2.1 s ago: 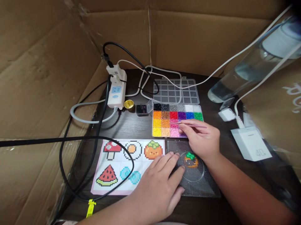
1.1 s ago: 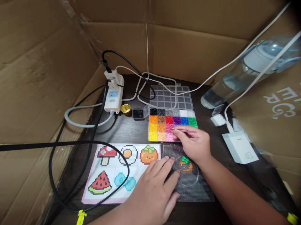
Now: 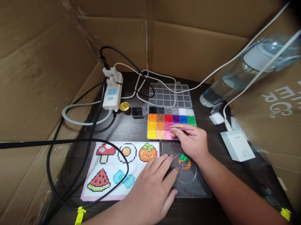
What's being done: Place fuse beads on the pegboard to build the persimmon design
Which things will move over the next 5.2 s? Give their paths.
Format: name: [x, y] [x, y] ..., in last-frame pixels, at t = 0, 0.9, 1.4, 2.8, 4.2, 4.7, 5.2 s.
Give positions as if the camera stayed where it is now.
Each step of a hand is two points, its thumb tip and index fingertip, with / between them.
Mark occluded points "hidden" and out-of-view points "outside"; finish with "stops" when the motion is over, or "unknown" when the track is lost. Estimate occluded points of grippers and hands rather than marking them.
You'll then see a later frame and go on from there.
pink tweezers: [181, 128] [179, 126] [178, 127] [179, 127] [215, 161] [215, 169] [214, 170]
right hand: [171, 126]/[171, 127] [171, 125]/[170, 124] [169, 126]/[169, 124] [170, 127]/[169, 126] [206, 156]/[203, 153] [207, 165]/[202, 164] [205, 165]/[201, 164]

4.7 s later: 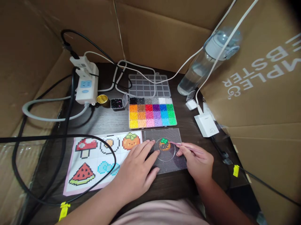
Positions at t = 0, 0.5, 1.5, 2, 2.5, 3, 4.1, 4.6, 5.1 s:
pink tweezers: [187, 147] [186, 147] [187, 146] [188, 147] [190, 140] [160, 113] [157, 115] [189, 136] [187, 149]
right hand: [181, 145]/[177, 145] [180, 145]/[177, 145] [180, 145]/[178, 144] [180, 144]/[177, 144] [183, 137]/[182, 136] [151, 112]/[151, 112] [149, 114]/[149, 114] [182, 134]/[179, 132] [180, 147]/[177, 144]

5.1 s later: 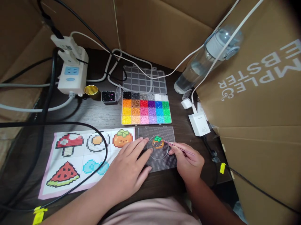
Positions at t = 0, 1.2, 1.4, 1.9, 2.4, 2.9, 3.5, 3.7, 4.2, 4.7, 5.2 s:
pink tweezers: [180, 148] [179, 147] [180, 147] [179, 147] [184, 147] [184, 146] [194, 124] [169, 108] [154, 111] [198, 121] [193, 122]
right hand: [173, 146]/[171, 143] [172, 146]/[170, 143] [173, 146]/[171, 143] [173, 146]/[171, 143] [179, 147]/[179, 142] [180, 145]/[178, 142] [185, 123]/[184, 120] [161, 108]/[159, 107] [147, 111]/[144, 111] [193, 116]/[193, 114] [189, 118]/[187, 117]

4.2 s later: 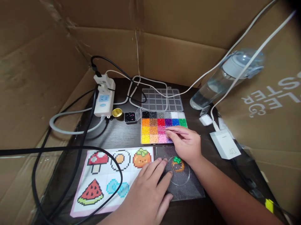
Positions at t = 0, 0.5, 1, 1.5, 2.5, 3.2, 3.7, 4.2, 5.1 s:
pink tweezers: [174, 131] [225, 141] [219, 142] stops
left hand: [169, 192]/[173, 174] [164, 189]/[173, 173] stops
right hand: [167, 130]/[164, 130] [218, 135]/[217, 133] [213, 137]/[211, 136] stops

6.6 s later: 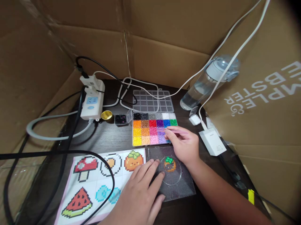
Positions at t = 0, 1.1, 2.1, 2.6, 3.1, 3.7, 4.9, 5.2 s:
pink tweezers: [173, 131] [162, 130] [162, 130] [177, 133] [201, 164] [195, 171] [203, 165] [207, 160]
right hand: [167, 130]/[167, 129] [155, 129]/[156, 129] [156, 129]/[156, 130] [166, 130]/[166, 130] [194, 162]/[193, 159] [188, 171]/[186, 167] [198, 164]/[196, 161] [209, 159]/[207, 157]

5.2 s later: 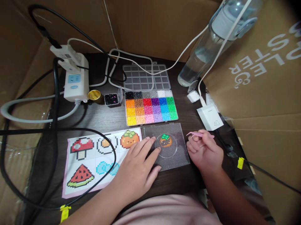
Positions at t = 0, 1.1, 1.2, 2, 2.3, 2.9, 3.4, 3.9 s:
pink tweezers: [200, 134] [195, 133] [196, 133] [196, 134] [195, 134] [193, 112] [153, 109] [161, 105]
right hand: [202, 133]/[201, 131] [198, 133]/[199, 132] [199, 132]/[199, 131] [198, 133]/[198, 132] [198, 134]/[197, 132] [185, 113]/[182, 111] [144, 109]/[143, 109] [156, 103]/[156, 105]

